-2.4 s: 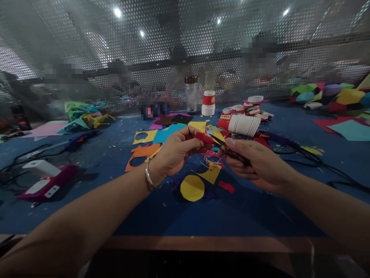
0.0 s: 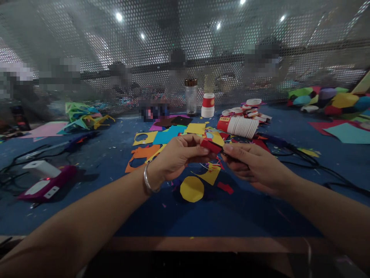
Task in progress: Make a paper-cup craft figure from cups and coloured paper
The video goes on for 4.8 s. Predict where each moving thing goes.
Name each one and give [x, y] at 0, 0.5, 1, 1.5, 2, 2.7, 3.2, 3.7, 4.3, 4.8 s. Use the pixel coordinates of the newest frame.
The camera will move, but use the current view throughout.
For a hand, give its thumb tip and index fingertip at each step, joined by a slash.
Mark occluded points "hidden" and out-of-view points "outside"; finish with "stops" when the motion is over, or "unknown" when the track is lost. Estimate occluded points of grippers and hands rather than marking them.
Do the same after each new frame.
small dark thread snips: [223, 150] [223, 149] [222, 151] [222, 151] [221, 149] [223, 139] [224, 141] [227, 137] [223, 151] [223, 149]
small red paper piece: [210, 146] [211, 145] [211, 147] [212, 149] [214, 153] [212, 149] [214, 152] [209, 147] [210, 153] [211, 151]
left hand: [214, 153]/[207, 147] [213, 150]/[207, 147] [216, 152]/[209, 149] [217, 153]/[209, 151] [216, 155]/[212, 155] [215, 151]/[209, 149] [218, 148]/[213, 147] [210, 145]/[204, 146] [208, 153]/[209, 152] [212, 153]/[211, 154]
right hand: [223, 146]/[225, 162] [223, 146]/[224, 161] [221, 146]/[225, 162] [219, 146]/[225, 162] [219, 143]/[227, 159] [213, 155]/[222, 151] [213, 155]/[223, 154] [215, 149]/[222, 148] [216, 160]/[217, 157] [215, 158]/[216, 158]

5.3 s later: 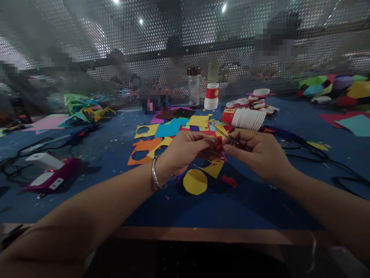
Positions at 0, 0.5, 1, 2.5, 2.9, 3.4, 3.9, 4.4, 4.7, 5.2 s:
left hand: [221, 143]/[220, 146] [225, 151]/[222, 149] [220, 148]/[218, 150] [222, 147]/[216, 142] [226, 147]/[217, 145] [215, 140]/[218, 141] [215, 146]/[218, 143] [219, 147]/[217, 146] [215, 142]/[216, 144] [219, 144]/[218, 145]

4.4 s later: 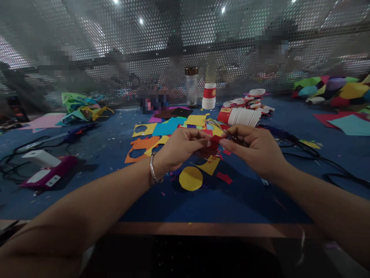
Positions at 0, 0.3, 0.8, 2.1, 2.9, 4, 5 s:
left hand: [215, 144]/[212, 143] [211, 140]/[211, 141] [214, 142]/[213, 142] [209, 142]/[213, 141] [219, 145]/[216, 144] [218, 142]/[214, 146] [223, 147]/[215, 147]

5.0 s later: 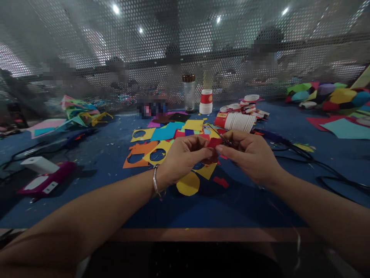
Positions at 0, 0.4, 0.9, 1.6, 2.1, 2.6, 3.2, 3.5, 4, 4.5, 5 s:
small red paper piece: [214, 144] [213, 141] [212, 143] [212, 144] [213, 143] [213, 144] [213, 141] [204, 133] [200, 129] stops
left hand: [218, 152]/[211, 152] [218, 149]/[210, 142] [217, 149]/[209, 145] [214, 149]/[209, 149] [214, 148]/[210, 135] [217, 148]/[208, 137] [216, 142]/[210, 142] [202, 129]/[203, 133] [197, 129]/[199, 130] stops
right hand: [213, 149]/[219, 149] [214, 147]/[222, 151] [215, 149]/[217, 150] [216, 149]/[218, 150] [215, 147]/[218, 148] [214, 146]/[217, 146] [214, 145]/[218, 145] [214, 141]/[221, 147] [222, 135]/[218, 154] stops

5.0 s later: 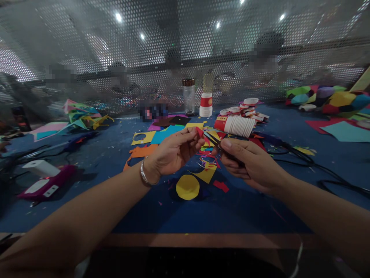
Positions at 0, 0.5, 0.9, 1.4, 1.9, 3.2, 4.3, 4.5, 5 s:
small dark thread snips: [219, 144] [218, 145] [218, 146] [218, 144] [219, 136] [223, 136] [221, 141] [218, 139] [217, 146]
small red paper piece: [199, 133] [207, 140] [208, 141] [209, 143] [213, 146] [215, 150] [209, 147] [204, 139] [198, 133]
left hand: [197, 131]/[199, 134] [211, 139]/[204, 139] [213, 140]/[205, 141] [215, 142]/[204, 143] [211, 145]/[210, 146] [215, 150]/[212, 152] [211, 151]/[205, 149] [206, 141]/[198, 142] [197, 135]/[195, 137]
right hand: [219, 140]/[214, 157] [220, 141]/[216, 159] [219, 143]/[220, 161] [218, 141]/[225, 159] [217, 140]/[223, 151] [211, 145]/[221, 150] [210, 152]/[216, 154] [213, 145]/[217, 154] [216, 141]/[211, 161]

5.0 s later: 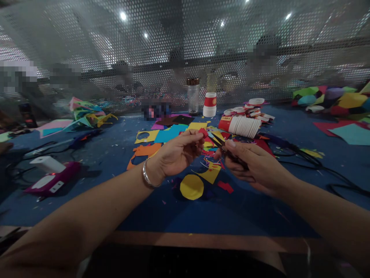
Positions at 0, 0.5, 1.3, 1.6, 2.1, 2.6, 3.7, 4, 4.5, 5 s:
small dark thread snips: [224, 146] [224, 145] [225, 145] [225, 146] [227, 146] [226, 148] [228, 140] [229, 144] [230, 140] [234, 140]
small red paper piece: [203, 133] [204, 132] [204, 132] [205, 132] [213, 141] [215, 142] [217, 149] [218, 152] [220, 150] hidden
left hand: [202, 134]/[200, 136] [202, 134]/[202, 135] [205, 134]/[203, 136] [205, 134]/[202, 136] [219, 145]/[208, 143] [222, 147]/[210, 145] [219, 152]/[213, 152] [218, 154]/[212, 153] unknown
right hand: [223, 141]/[217, 161] [224, 139]/[216, 161] [224, 139]/[219, 161] [224, 139]/[221, 163] [226, 139]/[221, 163] [224, 140]/[231, 164] [215, 153]/[221, 152] [216, 152]/[221, 154] [215, 153]/[225, 150] [218, 150]/[226, 151]

